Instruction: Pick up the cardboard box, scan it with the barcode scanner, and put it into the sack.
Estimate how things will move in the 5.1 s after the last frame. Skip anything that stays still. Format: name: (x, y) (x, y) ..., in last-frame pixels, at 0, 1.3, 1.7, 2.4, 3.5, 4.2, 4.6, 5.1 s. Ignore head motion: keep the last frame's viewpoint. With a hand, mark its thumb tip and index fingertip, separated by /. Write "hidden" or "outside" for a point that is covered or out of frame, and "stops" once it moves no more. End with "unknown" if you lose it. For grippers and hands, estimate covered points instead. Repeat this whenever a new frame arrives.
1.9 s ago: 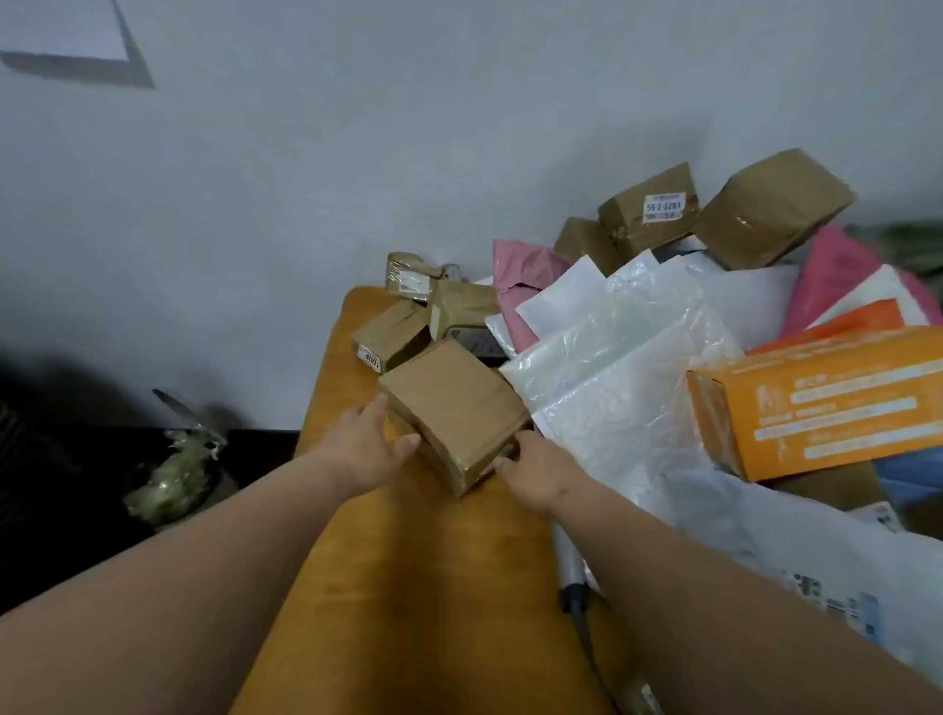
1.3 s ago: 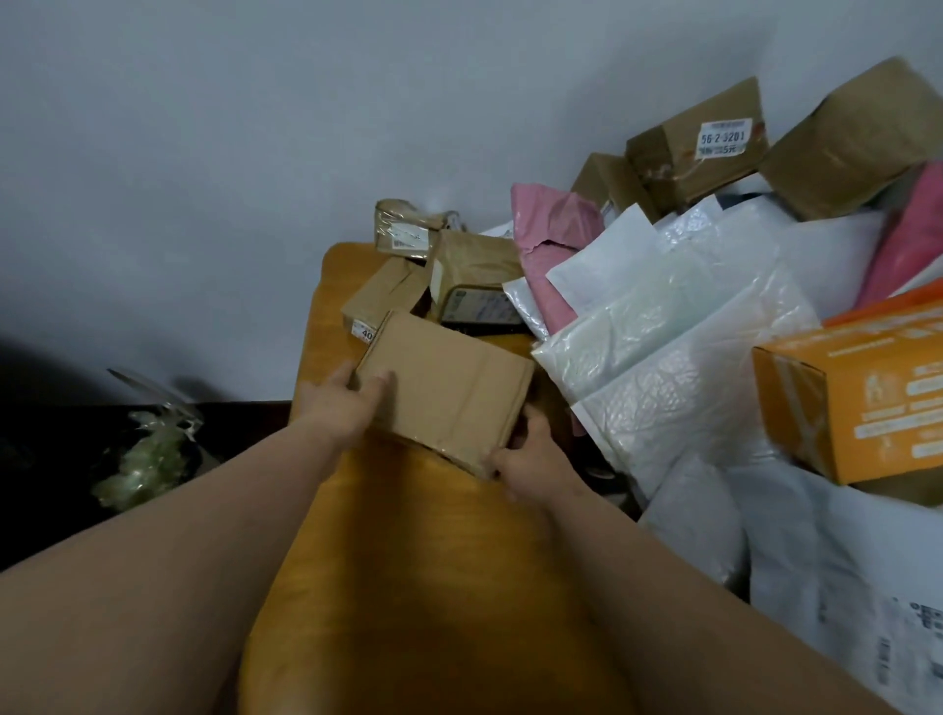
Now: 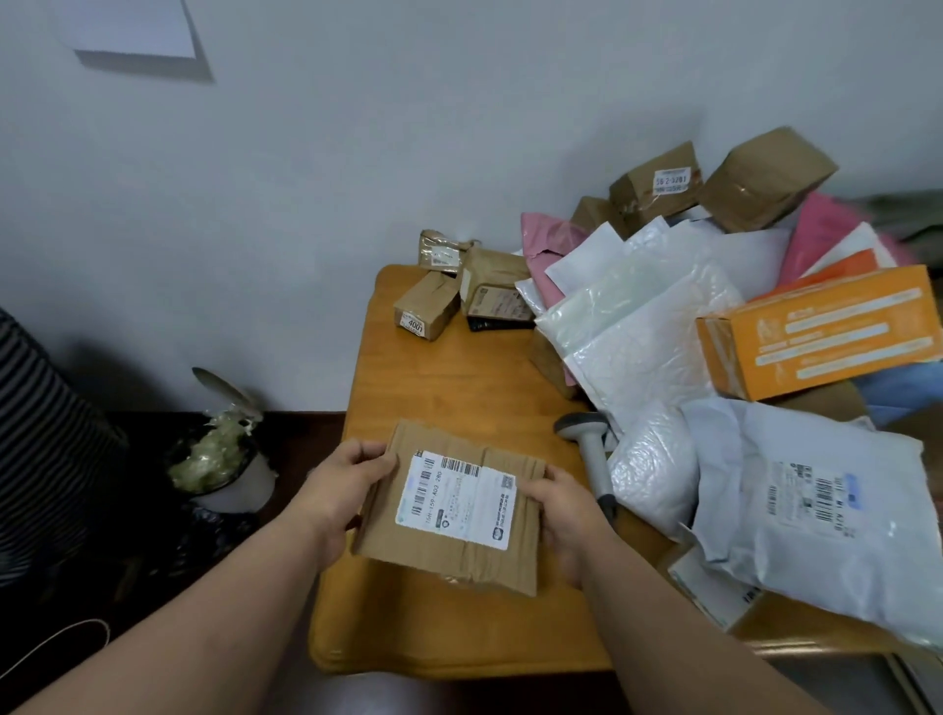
creased brown cardboard box with white label: (451, 506) (476, 446) (469, 450) (443, 464) (366, 444) (376, 444) (435, 447) outside
gray and black barcode scanner: (592, 454) (590, 438) (581, 451) (587, 488) outside outside outside outside
left hand: (398, 453)/(400, 457) (461, 486)/(439, 481) (448, 499)/(439, 496) (428, 527)/(414, 515) (361, 547)/(357, 496) (367, 552)/(361, 492) (425, 554)/(408, 493) (937, 547)/(824, 484)
right hand: (510, 484)/(522, 468) (578, 472)/(608, 457) (559, 481)/(577, 474) (559, 491)/(557, 483) (448, 664)/(454, 601) (467, 674)/(469, 613) (552, 696)/(539, 634) outside

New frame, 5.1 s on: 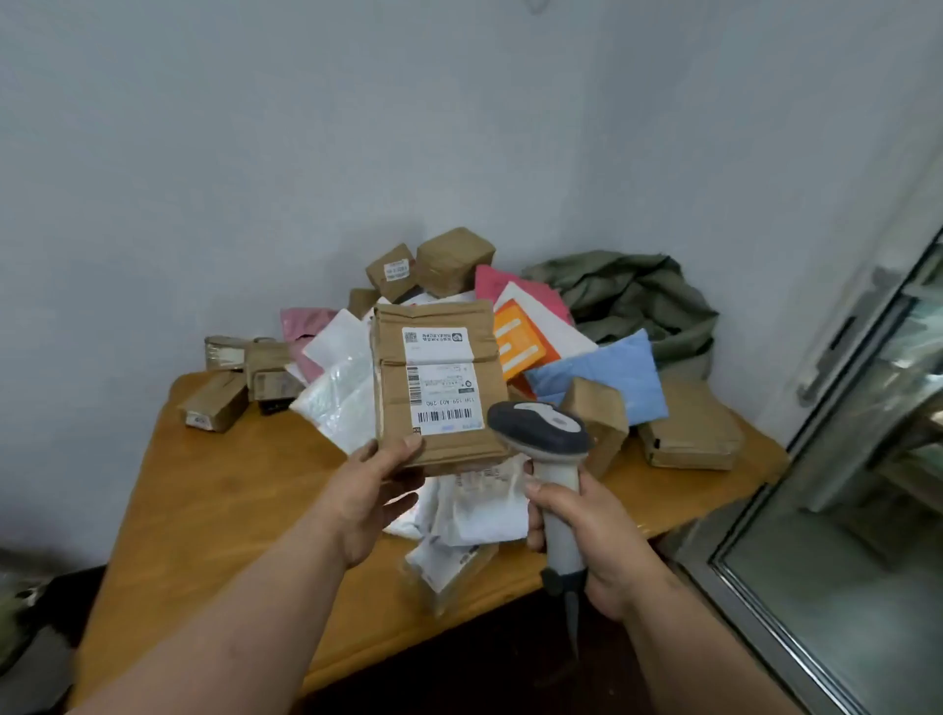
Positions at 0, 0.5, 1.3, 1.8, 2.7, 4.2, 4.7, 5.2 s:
creased brown cardboard box with white label: (439, 385) (680, 289) (667, 286) (653, 286) (696, 294) stops
gray and black barcode scanner: (554, 476) (790, 375) (716, 301) (686, 307) (752, 397) (797, 373) (784, 358) (744, 329)
flat brown cardboard box with yellow-cornered label: (690, 425) (690, 425) (690, 425) (690, 425) (675, 423) (696, 379) (692, 350) (666, 321)
left hand: (417, 441)/(413, 434) (658, 321)/(637, 329) (652, 268)/(627, 303) (630, 290)/(631, 296) (702, 423)/(704, 435) (793, 403)/(794, 360) (805, 390)/(798, 351) (699, 308)/(667, 326)
right hand: (515, 486)/(518, 481) (759, 368)/(764, 369) (700, 287)/(695, 295) (675, 294)/(671, 303) (735, 396)/(741, 399) (782, 344)/(758, 369) (768, 338)/(743, 353) (737, 306)/(720, 319)

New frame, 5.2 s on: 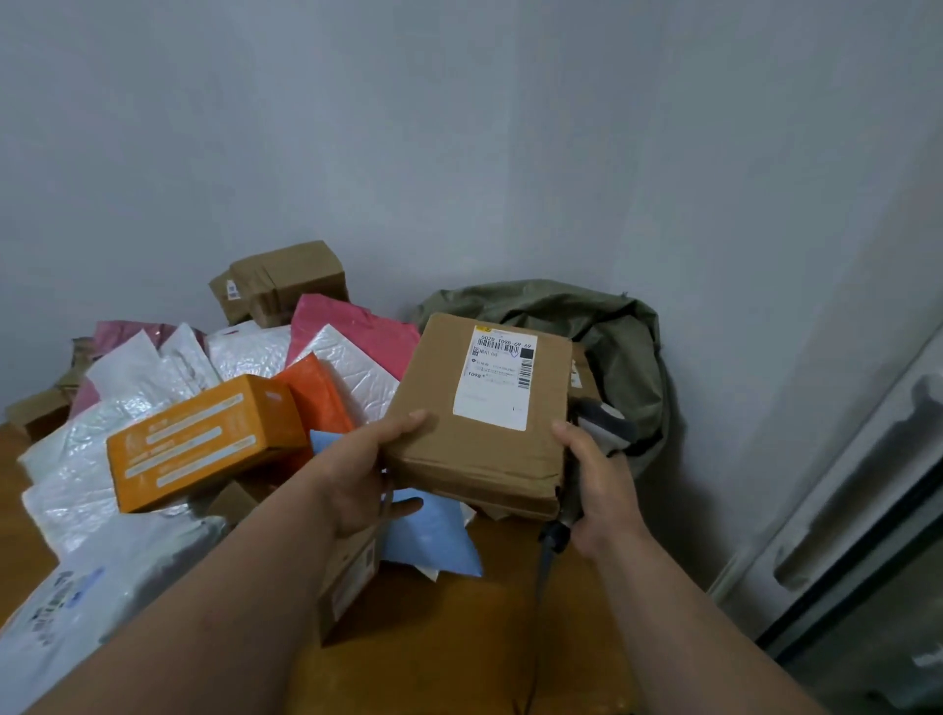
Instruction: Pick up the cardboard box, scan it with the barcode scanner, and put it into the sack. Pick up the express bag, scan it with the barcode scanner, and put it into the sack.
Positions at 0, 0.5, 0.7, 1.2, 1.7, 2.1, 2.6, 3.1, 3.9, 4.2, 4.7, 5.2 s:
gray and black barcode scanner: (582, 457) (578, 392) (536, 364) (522, 349) (511, 352) (538, 356) (575, 366) (543, 364) (520, 398) (519, 390) (463, 479) (477, 464)
flat brown cardboard box with yellow-cornered label: (483, 413) (422, 350) (425, 359) (423, 357) (422, 353) (441, 349) (503, 358) (512, 359) (501, 375) stops
light blue express bag: (420, 528) (420, 528) (420, 528) (420, 528) (420, 528) (420, 528) (420, 528) (420, 528) (420, 528) (420, 528) (433, 532) (464, 466)
left hand: (432, 420)/(430, 431) (403, 390)/(373, 365) (413, 399)/(374, 373) (416, 398)/(372, 367) (408, 394)/(373, 364) (421, 380)/(393, 360) (485, 337)/(447, 354) (487, 355)/(478, 370) (465, 363)/(438, 346) (468, 341)/(446, 325) (409, 424)/(398, 410) (433, 410)/(469, 439)
right hand: (545, 421)/(574, 425) (552, 374)/(553, 391) (507, 371)/(510, 375) (491, 366)/(502, 368) (481, 365)/(486, 368) (509, 360)/(511, 364) (555, 352)/(562, 355) (522, 356)/(528, 355) (500, 385)/(503, 398) (500, 388)/(503, 396) (441, 521)/(449, 474) (433, 491)/(436, 455)

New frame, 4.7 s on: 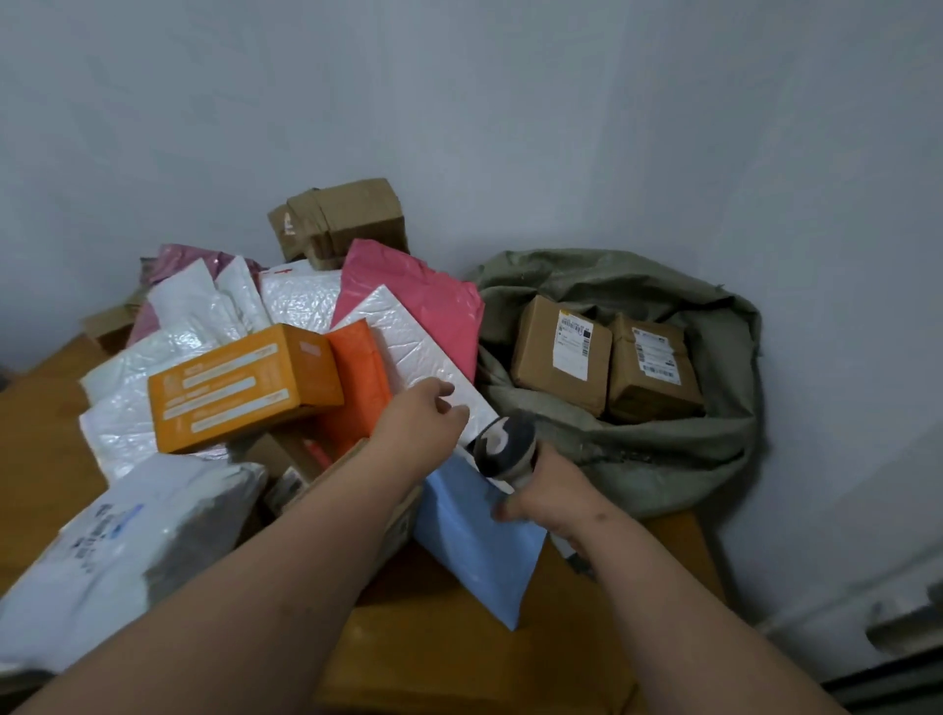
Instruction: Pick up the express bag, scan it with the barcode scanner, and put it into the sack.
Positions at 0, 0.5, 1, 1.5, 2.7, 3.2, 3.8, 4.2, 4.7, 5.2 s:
gray and black barcode scanner: (516, 469) (543, 470) (616, 458) (547, 447) (524, 481) (500, 516) (497, 502) (518, 447) (609, 375) (557, 365)
light blue express bag: (479, 531) (510, 463) (448, 412) (392, 407) (373, 406) (363, 391) (373, 387) (403, 365) (552, 305) (548, 326)
left hand: (463, 401)/(453, 382) (499, 401)/(535, 437) (392, 445)/(398, 407) (319, 422)/(337, 388) (311, 417)/(302, 399) (296, 401)/(288, 382) (306, 394)/(298, 375) (351, 367)/(345, 355) (516, 301)/(508, 290) (505, 314)/(489, 292)
right hand: (487, 513)/(500, 460) (489, 497)/(494, 449) (572, 453)/(577, 436) (500, 437)/(513, 419) (473, 497)/(482, 481) (450, 535)/(455, 526) (448, 523)/(452, 512) (473, 450)/(484, 439) (578, 360)/(585, 356) (530, 354)/(534, 351)

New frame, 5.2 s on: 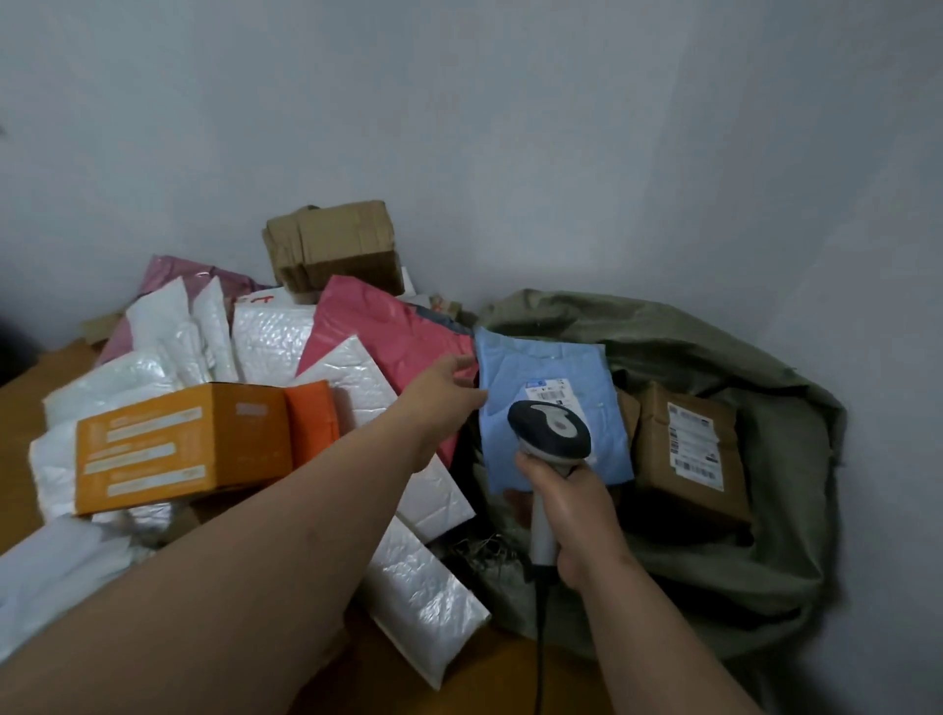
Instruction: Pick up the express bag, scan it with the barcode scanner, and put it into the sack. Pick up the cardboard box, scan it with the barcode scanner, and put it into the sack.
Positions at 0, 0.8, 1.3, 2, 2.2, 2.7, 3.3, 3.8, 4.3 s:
gray and black barcode scanner: (548, 469) (272, 578) (316, 643) (395, 677) (395, 690) (411, 711) outside outside outside
light blue express bag: (551, 402) (525, 433) stops
brown cardboard box with red markings: (264, 665) (264, 665) (297, 627) (311, 701) (306, 709) (289, 654) (249, 638) (240, 655) (247, 639)
left hand: (488, 395)/(476, 359) (116, 576)/(134, 516) outside/(225, 564) (207, 625)/(207, 614) (204, 683)/(223, 602) (224, 685)/(217, 621) (165, 673)/(195, 565) (154, 697)/(182, 573) (169, 677)/(188, 548)
right hand: (513, 451)/(523, 441) (218, 559)/(250, 552) (260, 623)/(303, 593) (338, 660)/(355, 652) (342, 663)/(358, 659) (362, 690)/(377, 670) outside outside outside

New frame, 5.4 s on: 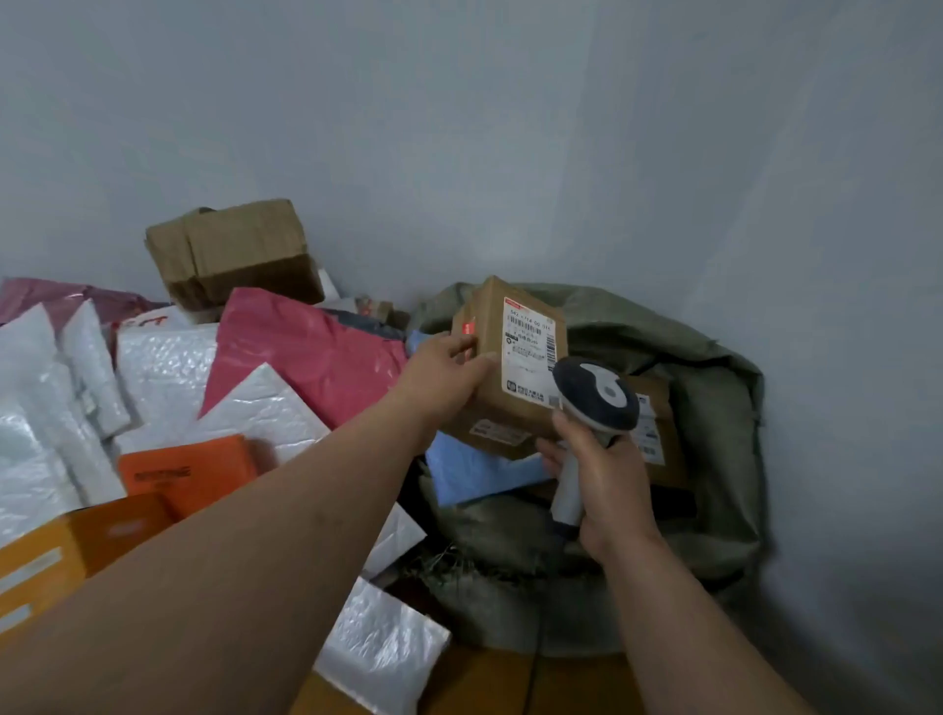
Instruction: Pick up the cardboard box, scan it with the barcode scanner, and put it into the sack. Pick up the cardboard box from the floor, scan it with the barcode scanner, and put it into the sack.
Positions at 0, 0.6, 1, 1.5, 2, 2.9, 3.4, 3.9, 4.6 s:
gray and black barcode scanner: (586, 435) (540, 442) (279, 703) outside outside outside outside outside outside
brown cardboard box with red markings: (508, 366) (530, 356) (503, 400) (503, 400) hidden hidden hidden hidden hidden
left hand: (493, 352)/(481, 335) (469, 399)/(464, 369) (191, 600)/(220, 562) outside outside outside outside outside outside
right hand: (551, 412)/(564, 398) (508, 422)/(520, 412) (206, 707)/(242, 659) outside outside outside outside outside unknown

